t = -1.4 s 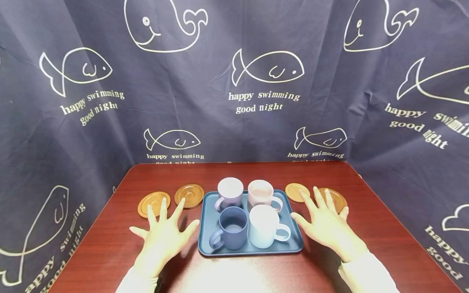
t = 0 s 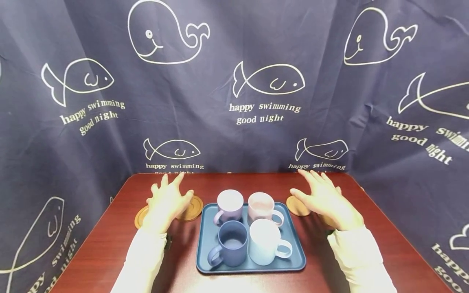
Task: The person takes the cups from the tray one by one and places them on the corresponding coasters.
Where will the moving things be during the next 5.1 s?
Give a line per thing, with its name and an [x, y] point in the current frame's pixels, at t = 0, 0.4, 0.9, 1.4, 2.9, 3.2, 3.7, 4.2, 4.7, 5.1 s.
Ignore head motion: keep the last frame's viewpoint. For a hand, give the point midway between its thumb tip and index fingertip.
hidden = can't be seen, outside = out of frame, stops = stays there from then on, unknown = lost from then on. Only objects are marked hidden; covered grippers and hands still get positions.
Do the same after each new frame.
dark brown wooden coaster: [188, 208] [188, 208] [188, 208] [188, 208] [190, 204] [191, 204] [190, 203] [190, 200] [194, 196] [200, 192]
left hand: [191, 182] [196, 187] [197, 192] [202, 198] [204, 204] [204, 202] [203, 201] [203, 200] [207, 195] [212, 191]
right hand: [300, 180] [299, 183] [300, 186] [300, 190] [297, 190] [296, 190] [293, 191] unknown

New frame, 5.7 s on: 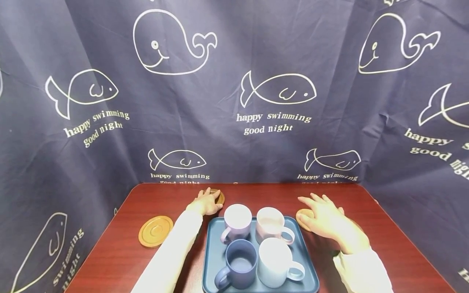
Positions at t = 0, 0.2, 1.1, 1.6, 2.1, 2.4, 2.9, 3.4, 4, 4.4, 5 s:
dark brown wooden coaster: [212, 199] [214, 199] [225, 199] stops
left hand: [225, 199] [227, 198] [240, 200] [242, 201] [240, 198] [235, 191] [221, 188] [212, 193] [208, 214] [207, 220] [206, 219]

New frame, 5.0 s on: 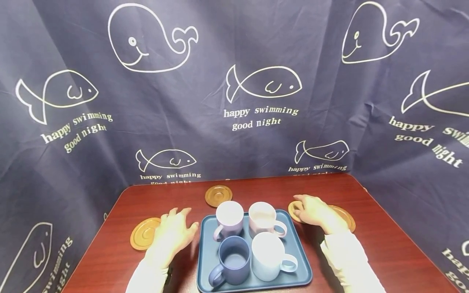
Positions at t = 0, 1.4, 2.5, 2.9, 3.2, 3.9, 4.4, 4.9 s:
small pale wooden coaster: [300, 212] [301, 211] [298, 208] [297, 204] [294, 201] [285, 196] [275, 195] [267, 194]
right hand: [298, 205] [296, 210] [295, 208] [294, 205] [291, 202] [282, 198] [272, 196] [263, 195]

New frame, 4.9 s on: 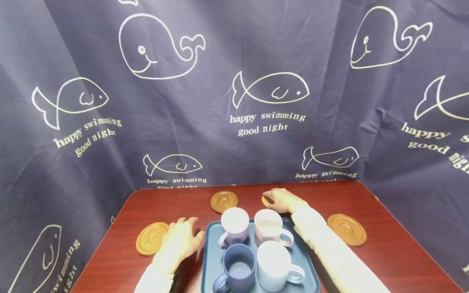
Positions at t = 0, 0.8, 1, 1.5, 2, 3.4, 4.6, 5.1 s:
left hand: [203, 227] [203, 228] [203, 228] [203, 227] [202, 225] [191, 219] [175, 214] [169, 218]
right hand: [270, 201] [265, 201] [264, 201] [264, 201] [271, 192] [309, 210] [311, 215] unknown

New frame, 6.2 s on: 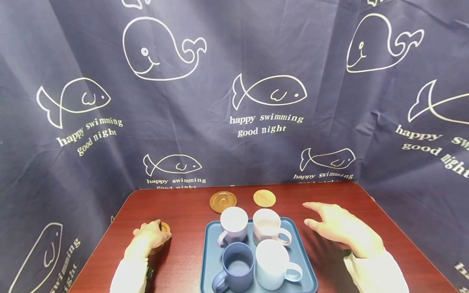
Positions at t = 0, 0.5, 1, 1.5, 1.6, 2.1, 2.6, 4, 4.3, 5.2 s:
honey-colored grooved wooden coaster: [154, 236] [154, 235] [156, 232] [166, 224] [167, 222] [177, 216] [184, 208] [183, 201] stops
left hand: [169, 230] [169, 231] [171, 228] [179, 220] [181, 219] [189, 213] [195, 206] [194, 200] [192, 196] [181, 203]
right hand: [309, 214] [309, 214] [311, 214] [310, 213] [310, 213] [310, 213] [310, 213] [313, 212] [316, 209] [318, 208]

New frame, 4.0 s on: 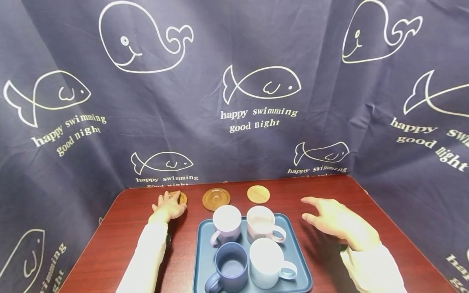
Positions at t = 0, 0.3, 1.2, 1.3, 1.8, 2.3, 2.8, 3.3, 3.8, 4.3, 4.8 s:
brown grooved wooden coaster: [337, 226] [337, 226] [337, 226] [337, 226] [337, 226] [337, 226] [337, 226] [337, 226] [335, 222] [334, 222] [329, 218]
left hand: [186, 199] [183, 195] [171, 204] [174, 207] [178, 213] stops
right hand: [307, 209] [310, 206] [313, 205] [312, 206] [310, 207] [322, 207] [329, 213] [329, 221] [329, 222] [329, 220] [324, 216]

